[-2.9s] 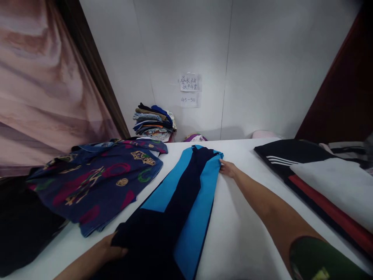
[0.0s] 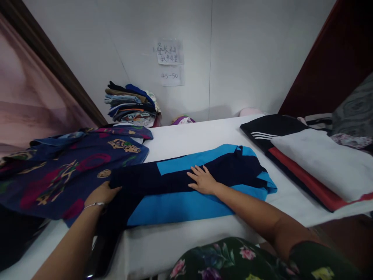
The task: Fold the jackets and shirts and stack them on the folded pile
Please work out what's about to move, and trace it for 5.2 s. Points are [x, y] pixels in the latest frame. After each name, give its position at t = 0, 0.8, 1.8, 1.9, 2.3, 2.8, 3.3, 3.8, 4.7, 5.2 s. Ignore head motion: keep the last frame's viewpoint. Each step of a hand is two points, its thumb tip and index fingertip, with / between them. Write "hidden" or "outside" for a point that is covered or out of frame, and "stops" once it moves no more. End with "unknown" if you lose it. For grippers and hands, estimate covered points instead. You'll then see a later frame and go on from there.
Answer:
left hand: [123, 186]/[115, 185] [174, 163]/[172, 161] [175, 163]/[171, 166] [175, 162]/[171, 164] [173, 164]/[167, 164] [172, 161]/[169, 156] [184, 171]/[182, 162] [187, 207]/[187, 195] [180, 191]/[182, 188] [178, 184]/[180, 181]
right hand: [189, 187]/[187, 175] [220, 148]/[223, 149] [224, 154]/[225, 154] [222, 153]/[224, 152] [230, 152]/[237, 150] [235, 151]/[240, 151] [238, 151]/[239, 145] [287, 203]/[280, 196] [265, 184]/[261, 186] [253, 199]/[247, 183]

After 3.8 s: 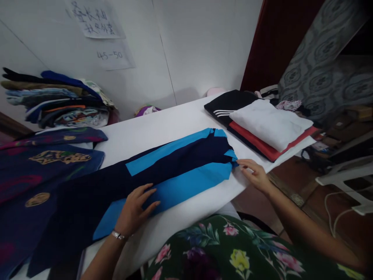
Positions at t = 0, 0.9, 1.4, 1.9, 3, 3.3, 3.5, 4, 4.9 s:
blue and navy hooded jacket: [157, 179] [156, 177] [154, 176] [150, 178] stops
left hand: [156, 200]/[156, 189] [145, 188]/[150, 184] [142, 182]/[146, 178] [145, 182]/[148, 179] [149, 187]/[154, 181] [148, 181]/[151, 178] [148, 182]/[152, 180] [149, 182]/[153, 180] [148, 207]/[156, 194]
right hand: [241, 168]/[236, 163] [224, 157]/[223, 159] [218, 172]/[210, 160] [222, 165]/[216, 153] [223, 171]/[218, 161] [225, 176]/[223, 170] [222, 168]/[221, 158] [220, 159]/[218, 151] [232, 164]/[227, 165]

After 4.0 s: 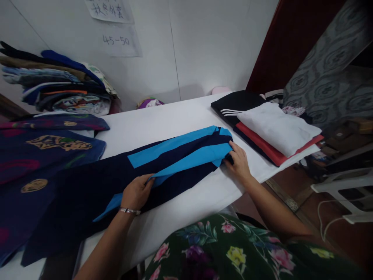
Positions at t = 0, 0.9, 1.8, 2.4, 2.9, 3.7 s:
left hand: [152, 177]/[156, 175] [150, 202]/[159, 189] [149, 183]/[146, 188] [135, 174]/[136, 175] [137, 180]/[139, 169] unknown
right hand: [226, 159]/[225, 151] [237, 165]/[232, 166] [201, 160]/[202, 162] [197, 152]/[196, 153] [199, 155]/[198, 151] [219, 154]/[221, 155]

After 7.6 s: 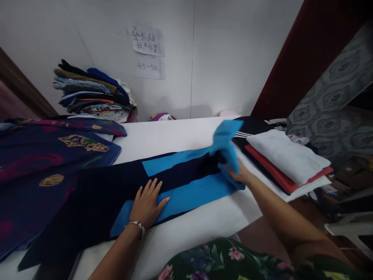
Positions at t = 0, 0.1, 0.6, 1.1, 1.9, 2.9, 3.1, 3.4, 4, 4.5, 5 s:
blue and navy hooded jacket: [164, 181] [161, 183] [160, 185] [161, 184] [160, 186] [166, 184] [167, 184] [167, 184] [162, 189] [161, 190] [156, 189]
left hand: [168, 196]/[162, 182] [168, 196]/[162, 182] [165, 196]/[161, 181] [176, 170]/[169, 159] [155, 166]/[156, 170] [165, 169]/[171, 174] [171, 171]/[178, 176] [158, 165]/[163, 165] [164, 165]/[161, 164] [157, 166]/[156, 164] [145, 168]/[142, 168]
right hand: [223, 164]/[221, 157] [205, 187]/[198, 176] [190, 203]/[179, 185] [206, 191]/[199, 178] [216, 185]/[215, 173] [195, 174]/[193, 170] [195, 175]/[193, 172] [191, 184]/[187, 181] [183, 201]/[175, 193] [188, 199]/[181, 192] [201, 179]/[204, 165]

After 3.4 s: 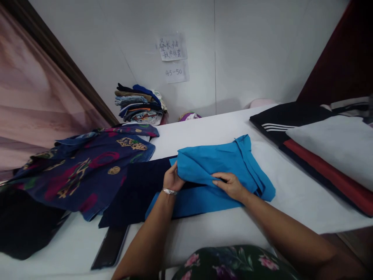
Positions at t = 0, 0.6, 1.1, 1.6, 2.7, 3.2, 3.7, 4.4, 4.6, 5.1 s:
blue and navy hooded jacket: [189, 180] [185, 184] [184, 185] [181, 183] [181, 184] [177, 185] stops
left hand: [181, 162]/[186, 162] [186, 161]/[184, 161] [181, 162]/[180, 161] [172, 163]/[170, 163] [193, 171]/[188, 164] [185, 163]/[178, 162] [212, 154]/[208, 153] [203, 155]/[201, 156] [200, 156]/[198, 158] [198, 162]/[198, 155]
right hand: [212, 183]/[208, 179] [205, 198]/[198, 189] [208, 198]/[202, 190] [225, 178]/[228, 163] [224, 154]/[218, 147] [222, 146]/[220, 149] [229, 137]/[228, 144] unknown

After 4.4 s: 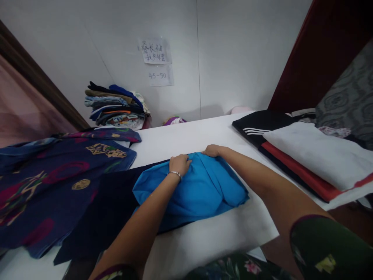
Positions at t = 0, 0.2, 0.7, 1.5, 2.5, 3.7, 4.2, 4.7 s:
blue and navy hooded jacket: [160, 194] [161, 194] [161, 195] [165, 192] [165, 190] [162, 195] [188, 191] [224, 186]
left hand: [191, 160]/[188, 161] [187, 161]/[185, 163] [185, 167]/[185, 160] [164, 178]/[160, 168] [219, 193]/[221, 186] [221, 195]/[215, 184] [204, 187]/[198, 173] [207, 190]/[205, 177]

